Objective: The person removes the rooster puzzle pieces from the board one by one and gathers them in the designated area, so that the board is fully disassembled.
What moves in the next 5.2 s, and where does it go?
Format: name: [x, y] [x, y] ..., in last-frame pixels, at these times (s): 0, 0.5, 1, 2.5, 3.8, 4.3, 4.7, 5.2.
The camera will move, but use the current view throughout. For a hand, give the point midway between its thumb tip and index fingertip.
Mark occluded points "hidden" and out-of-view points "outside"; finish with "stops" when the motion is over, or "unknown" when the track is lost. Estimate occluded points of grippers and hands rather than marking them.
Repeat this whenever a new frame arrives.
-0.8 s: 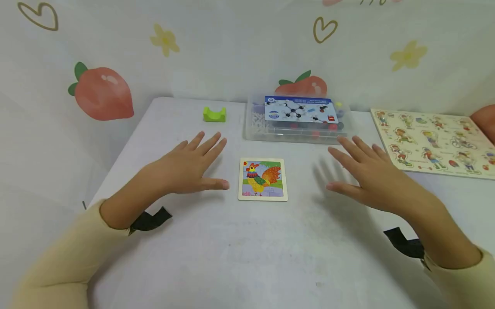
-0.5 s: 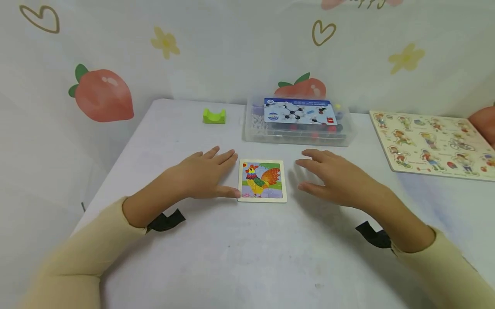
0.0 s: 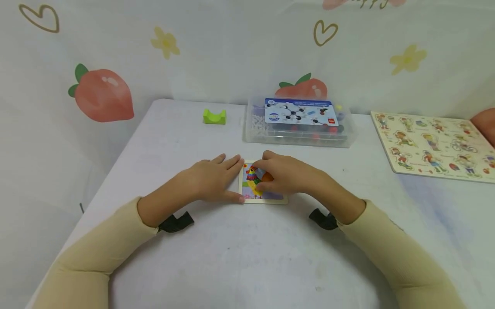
rooster head puzzle piece: [249, 170] [249, 170] [248, 168] [259, 164] [305, 168] stops
right hand: [253, 180] [250, 176] [248, 168] [260, 161] [308, 165] [308, 166] [307, 160] [301, 170]

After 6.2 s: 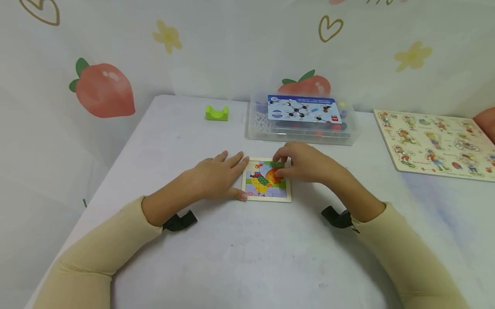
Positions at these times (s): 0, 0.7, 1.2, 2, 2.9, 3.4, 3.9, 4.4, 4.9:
light blue puzzle piece with red comb: [266, 167] [265, 165] [266, 164] [270, 162] [285, 162] [297, 161] [317, 162] [331, 166] [332, 167]
right hand: [273, 171] [266, 171] [269, 162] [274, 160] [290, 159] [303, 159] [322, 159] [336, 163] [337, 164]

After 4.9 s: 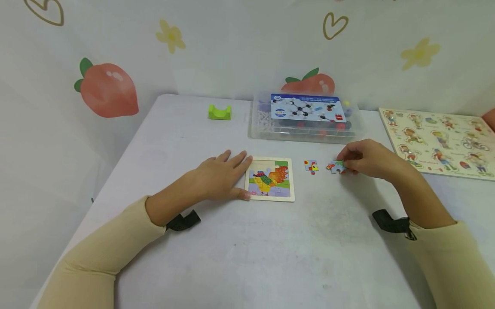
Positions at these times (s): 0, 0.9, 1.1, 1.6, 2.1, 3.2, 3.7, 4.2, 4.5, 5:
green and orange tail puzzle piece: [281, 168] [281, 168] [281, 168] [281, 168] [281, 167] [283, 165] [279, 169] [282, 165] [284, 160] [292, 165]
right hand: [341, 163] [338, 169] [337, 169] [291, 170] [281, 174] [284, 164] [278, 172] [280, 168] [282, 162] [292, 164]

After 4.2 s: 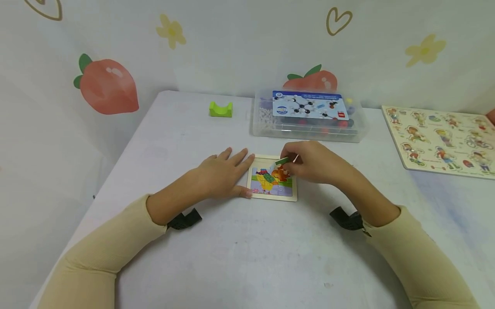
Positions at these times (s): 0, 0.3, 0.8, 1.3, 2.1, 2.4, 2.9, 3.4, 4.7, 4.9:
green and orange tail puzzle piece: [283, 163] [286, 159] [293, 163] [305, 164] [347, 168] [360, 168] stops
right hand: [281, 166] [284, 160] [293, 163] [306, 162] [349, 164] [362, 164] [369, 165] [363, 170] [302, 171] [277, 173]

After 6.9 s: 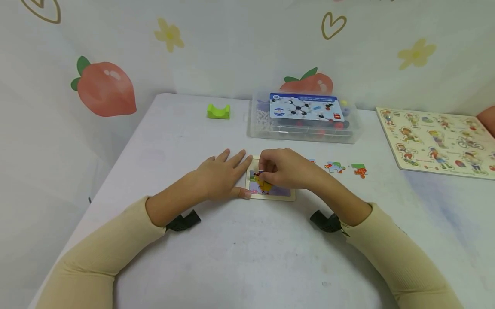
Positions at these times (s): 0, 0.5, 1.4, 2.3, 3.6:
lavender and green rooster chest puzzle piece: [256, 175] [260, 171] [279, 171] [309, 179] [312, 184]
right hand: [259, 176] [262, 171] [278, 170] [313, 180] [316, 184]

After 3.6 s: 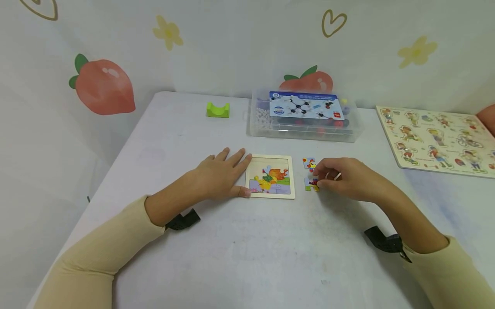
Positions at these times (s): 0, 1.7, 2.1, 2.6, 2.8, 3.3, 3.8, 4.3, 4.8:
rooster body center puzzle piece: [270, 175] [270, 174] [269, 174] [267, 172] [267, 172] [270, 172] [279, 172] [288, 172] [302, 173]
right hand: [316, 183] [271, 177] [270, 175] [269, 172] [270, 171] [274, 170] [281, 171] [291, 170] [304, 172]

